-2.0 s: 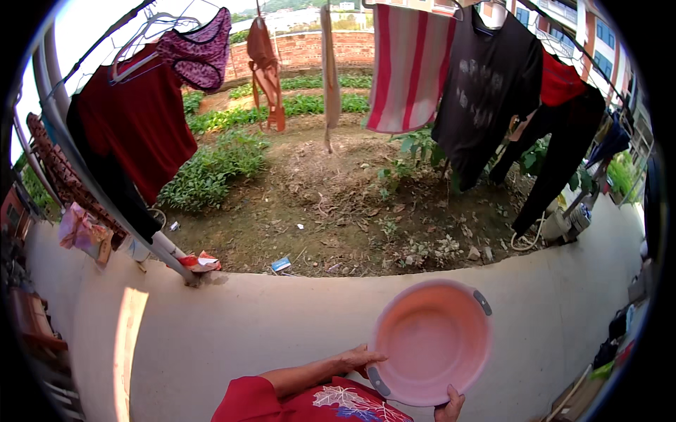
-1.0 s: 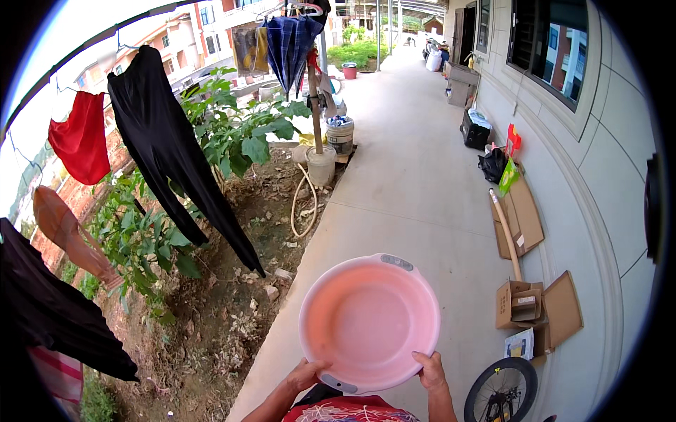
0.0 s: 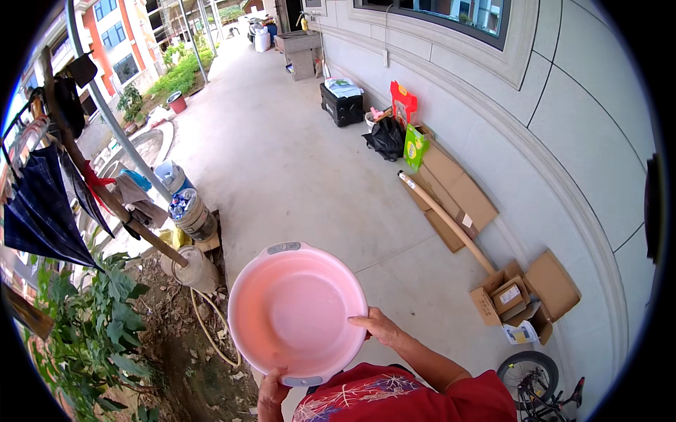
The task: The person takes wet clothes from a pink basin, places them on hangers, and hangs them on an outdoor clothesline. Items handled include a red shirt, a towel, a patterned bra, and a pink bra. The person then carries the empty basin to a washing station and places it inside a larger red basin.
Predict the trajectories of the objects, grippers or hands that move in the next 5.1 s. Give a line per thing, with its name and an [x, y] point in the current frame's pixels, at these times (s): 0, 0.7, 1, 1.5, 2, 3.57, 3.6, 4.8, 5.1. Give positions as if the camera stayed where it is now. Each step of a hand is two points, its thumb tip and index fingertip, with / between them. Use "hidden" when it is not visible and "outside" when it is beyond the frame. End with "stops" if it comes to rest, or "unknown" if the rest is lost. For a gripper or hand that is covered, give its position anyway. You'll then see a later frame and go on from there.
pink plastic basin with gray handles: [298, 314] [290, 150] [255, 131] [261, 91] [254, 76] [265, 45] [267, 44] [283, 33] [274, 33]
left hand: [284, 369]/[282, 354] [267, 180]/[272, 179] [239, 163]/[243, 162] [245, 106]/[248, 108] [245, 87]/[247, 90] [255, 49]/[257, 50] [257, 48]/[258, 49] [271, 35]/[274, 36] [266, 35]/[267, 37]
right hand: [351, 319]/[347, 319] [321, 152]/[321, 156] [278, 121]/[279, 127] [279, 88]/[279, 91] [268, 70]/[269, 74] [272, 46]/[273, 47] [273, 45]/[274, 47] [283, 31]/[286, 33] [294, 40]/[295, 43]

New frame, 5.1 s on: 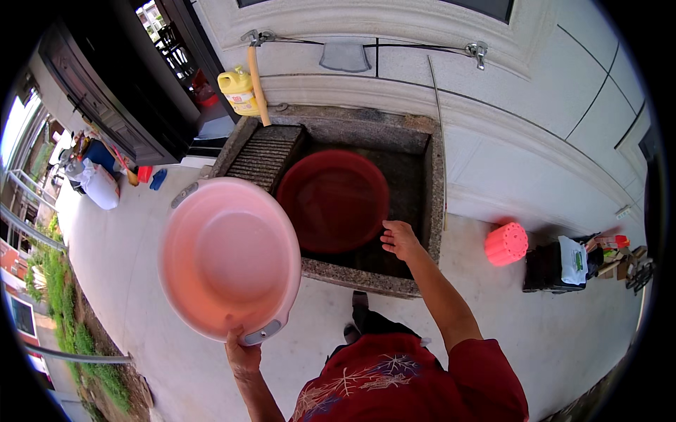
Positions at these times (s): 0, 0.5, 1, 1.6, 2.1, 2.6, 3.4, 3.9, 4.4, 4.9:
pink plastic basin with gray handles: [231, 261] [225, 243] [223, 208] [223, 199] [224, 197] [222, 195] [233, 197] [367, 197] [421, 245] [416, 250]
large dark red basin: [333, 202] [333, 208] [334, 192] [329, 176] [321, 136] [283, 111] [358, 162] [449, 270] [445, 270] [423, 255]
left hand: [238, 327]/[235, 312] [223, 299]/[221, 289] [205, 253]/[208, 246] [197, 238]/[203, 230] [198, 237]/[205, 228] [198, 235]/[206, 227] [200, 242]/[207, 229] [287, 234]/[301, 219] [360, 249]/[367, 244] [360, 231]/[342, 209]
right hand: [384, 222]/[386, 223] [369, 238]/[374, 237] [379, 212]/[384, 208] [380, 182]/[386, 183] [382, 178]/[379, 177] [380, 156]/[377, 158] [454, 216]/[461, 221] [465, 298]/[473, 289] [473, 308]/[469, 301] [468, 315]/[464, 309]

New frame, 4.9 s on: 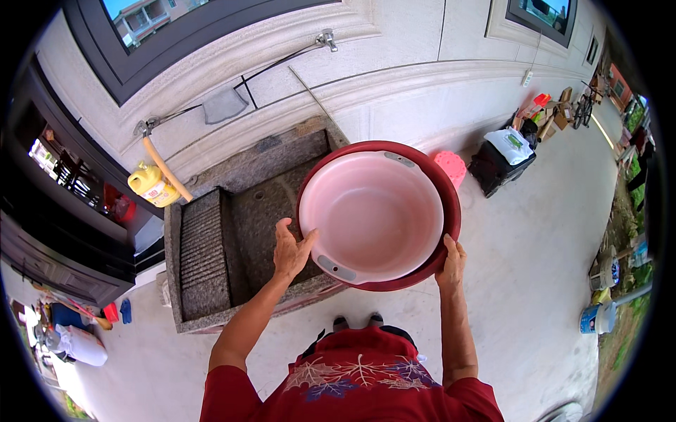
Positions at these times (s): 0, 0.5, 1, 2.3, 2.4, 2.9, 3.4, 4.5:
pink plastic basin with gray handles: [371, 217] [374, 217] [414, 205] [400, 233] [394, 233] [381, 237] [383, 235] hidden
large dark red basin: [378, 216] [378, 212] [403, 200] [388, 233] [383, 233] [371, 239] [372, 238] hidden
left hand: [317, 233]/[293, 227] [321, 229]/[317, 222] [372, 190]/[367, 190] [362, 265]/[361, 270] [363, 267]/[362, 271] [368, 253]/[366, 261] [367, 261]/[366, 268] [384, 259]/[378, 254]
right hand: [449, 235]/[443, 235] [378, 282]/[391, 245] [414, 264]/[418, 252] [386, 240]/[393, 240] [380, 241]/[386, 239] [366, 245]/[371, 244] [366, 250]/[373, 240] [417, 217]/[416, 217]

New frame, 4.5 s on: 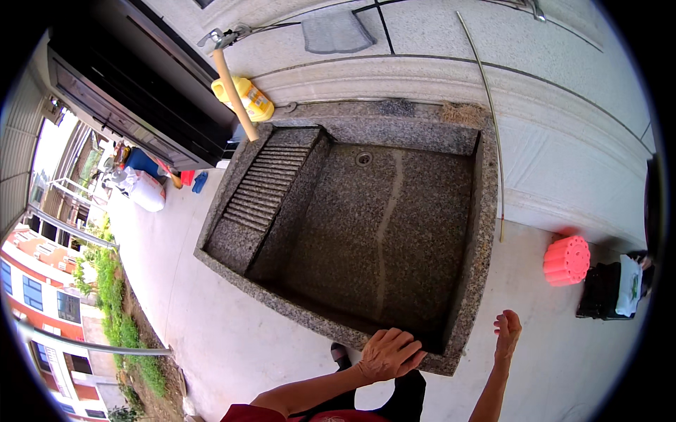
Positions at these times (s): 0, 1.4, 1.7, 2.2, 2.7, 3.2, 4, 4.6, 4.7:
lime green plastic basin: hidden [288, 207] [288, 207] [288, 207] [288, 207] [280, 205] [225, 112] [245, 69] [247, 68]
left hand: [420, 354]/[419, 345] [193, 312]/[194, 306] [172, 296]/[172, 291] [174, 252]/[177, 246] [179, 241]/[181, 236] [183, 220]/[185, 216] [184, 150]/[187, 148] [206, 101]/[210, 100] [208, 99]/[212, 98]
right hand: [502, 317]/[502, 312] [202, 256]/[201, 250] [220, 231]/[222, 229] [218, 227]/[224, 223] [273, 211]/[286, 206] [265, 204]/[272, 204] [208, 117]/[213, 112] [231, 68]/[235, 65] [233, 67]/[238, 64]

